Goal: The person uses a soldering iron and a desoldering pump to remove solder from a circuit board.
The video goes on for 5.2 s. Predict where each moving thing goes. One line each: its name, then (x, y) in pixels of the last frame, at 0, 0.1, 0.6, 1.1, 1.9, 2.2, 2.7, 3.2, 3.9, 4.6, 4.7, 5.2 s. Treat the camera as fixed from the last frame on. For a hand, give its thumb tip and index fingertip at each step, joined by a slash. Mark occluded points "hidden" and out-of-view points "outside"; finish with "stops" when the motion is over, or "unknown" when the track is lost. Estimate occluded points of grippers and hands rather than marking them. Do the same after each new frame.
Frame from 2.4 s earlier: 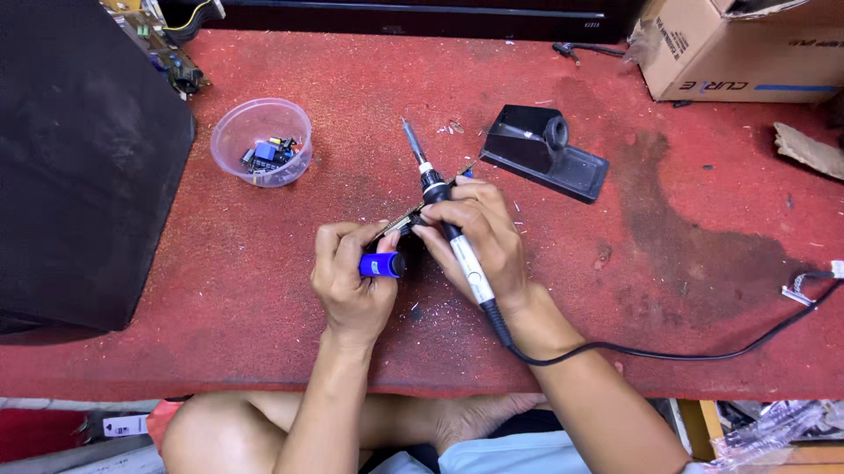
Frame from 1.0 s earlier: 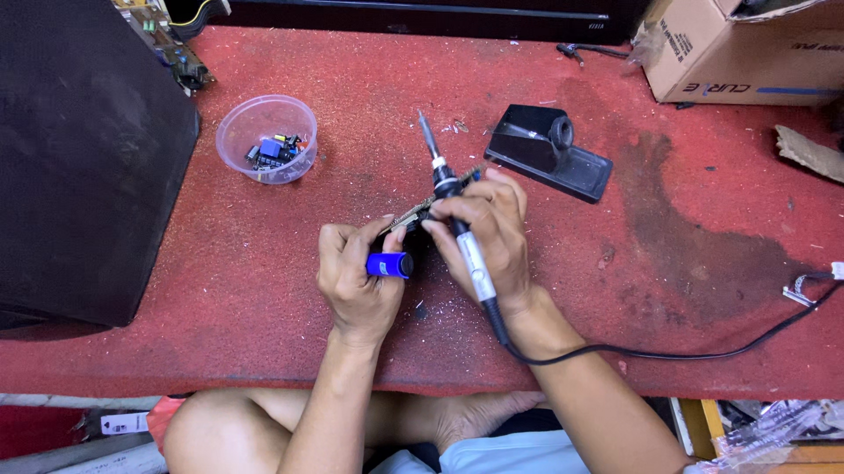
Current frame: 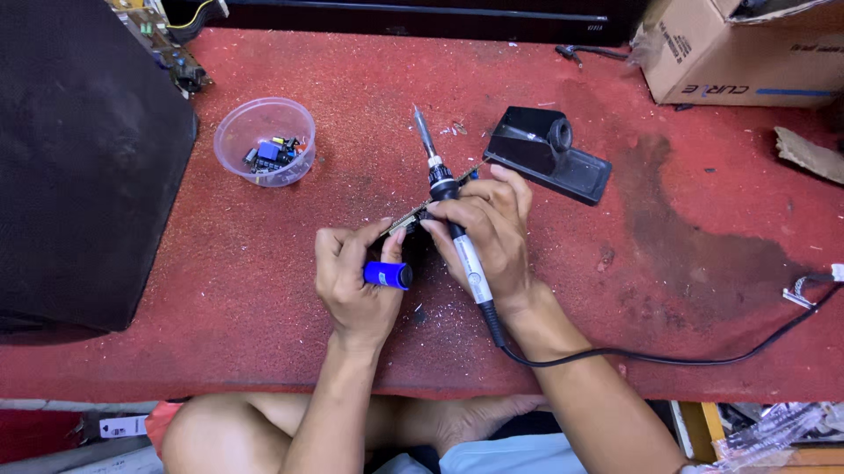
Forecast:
green circuit board: (422, 213) (422, 214) (435, 215) (455, 235) (452, 222) stops
black and white soldering iron: (458, 233) (459, 235) (483, 247) (635, 263) (608, 272) (601, 270) (587, 245) (589, 243) (588, 249) (588, 226) stops
blue and silver desoldering pump: (373, 273) (372, 272) (385, 290) (424, 315) (420, 304) (420, 304) (395, 284) (353, 225) (348, 233) (358, 224) (360, 224) (368, 222)
left hand: (396, 229)/(387, 221) (396, 229)/(384, 222) (419, 251)/(408, 245) (469, 286)/(465, 282) (451, 287)/(455, 279) (452, 290)/(455, 281) (454, 286)/(428, 250) (263, 182)/(353, 215) (306, 185)/(329, 155) (306, 200)/(342, 170) (310, 201)/(344, 171) (324, 199)/(353, 172)
right hand: (428, 216)/(432, 210) (424, 223)/(433, 209) (442, 237)/(454, 221) (620, 248)/(608, 218) (572, 249)/(568, 256) (567, 248)/(562, 257) (542, 232)/(545, 242) (551, 230)/(551, 243) (550, 236)/(549, 247) (554, 212)/(548, 231) stops

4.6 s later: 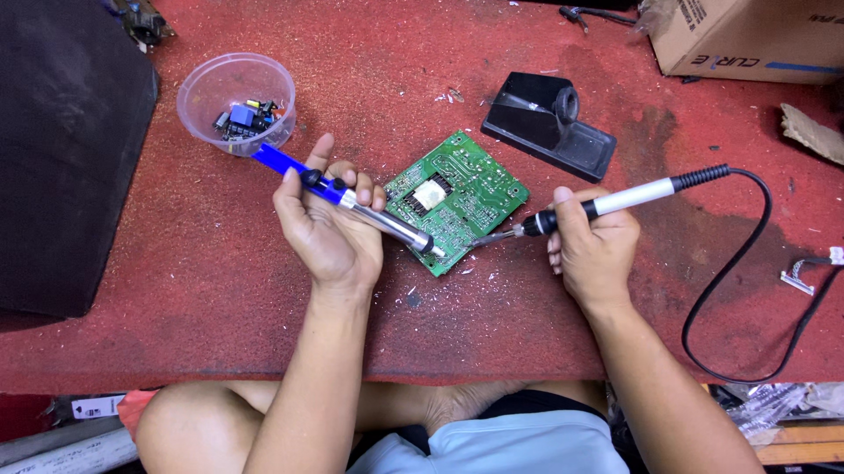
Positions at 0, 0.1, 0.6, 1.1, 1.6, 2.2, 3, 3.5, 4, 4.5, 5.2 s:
black and white soldering iron: (599, 205) (599, 203) (598, 203) (596, 206) (600, 213) (619, 212) (636, 214) (600, 223) (599, 228) stops
blue and silver desoldering pump: (348, 200) (350, 200) (359, 198) (364, 196) (372, 198) (389, 196) (417, 190) (352, 205) (351, 197) (368, 187) (392, 189)
left hand: (288, 172)/(329, 138) (293, 174)/(331, 140) (309, 171)/(341, 141) (313, 172)/(343, 141) (329, 174)/(353, 138) (364, 176)/(376, 135) (438, 166)/(408, 118) (233, 181)/(330, 197) (304, 145)/(320, 123) (320, 154)/(342, 119) (356, 157)/(372, 119)
right hand: (562, 190)/(554, 210) (564, 187)/(555, 207) (563, 188)/(555, 207) (559, 189)/(553, 210) (561, 194)/(555, 212) (581, 192)/(572, 209) (600, 192)/(591, 209) (560, 207)/(555, 221) stops

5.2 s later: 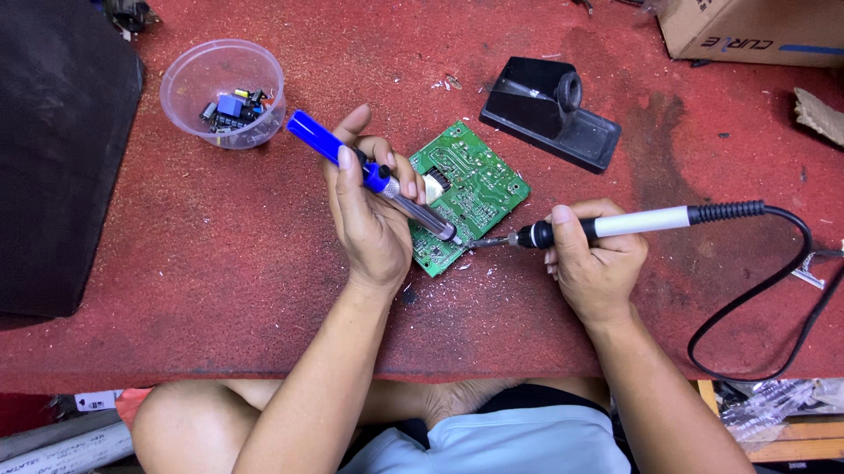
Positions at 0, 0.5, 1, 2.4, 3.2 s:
black and white soldering iron: (601, 228) (601, 225) (643, 215) (601, 221) (601, 221)
blue and silver desoldering pump: (384, 184) (384, 185) (408, 190) (373, 181) (375, 189)
left hand: (344, 151)/(361, 110) (345, 153)/(361, 112) (427, 169)/(406, 121) (352, 140)/(343, 101) (342, 149)/(322, 99)
right hand: (561, 207)/(553, 222) (561, 206)/(551, 219) (604, 190)/(590, 204) (560, 205)/(550, 219) (560, 206)/(553, 219)

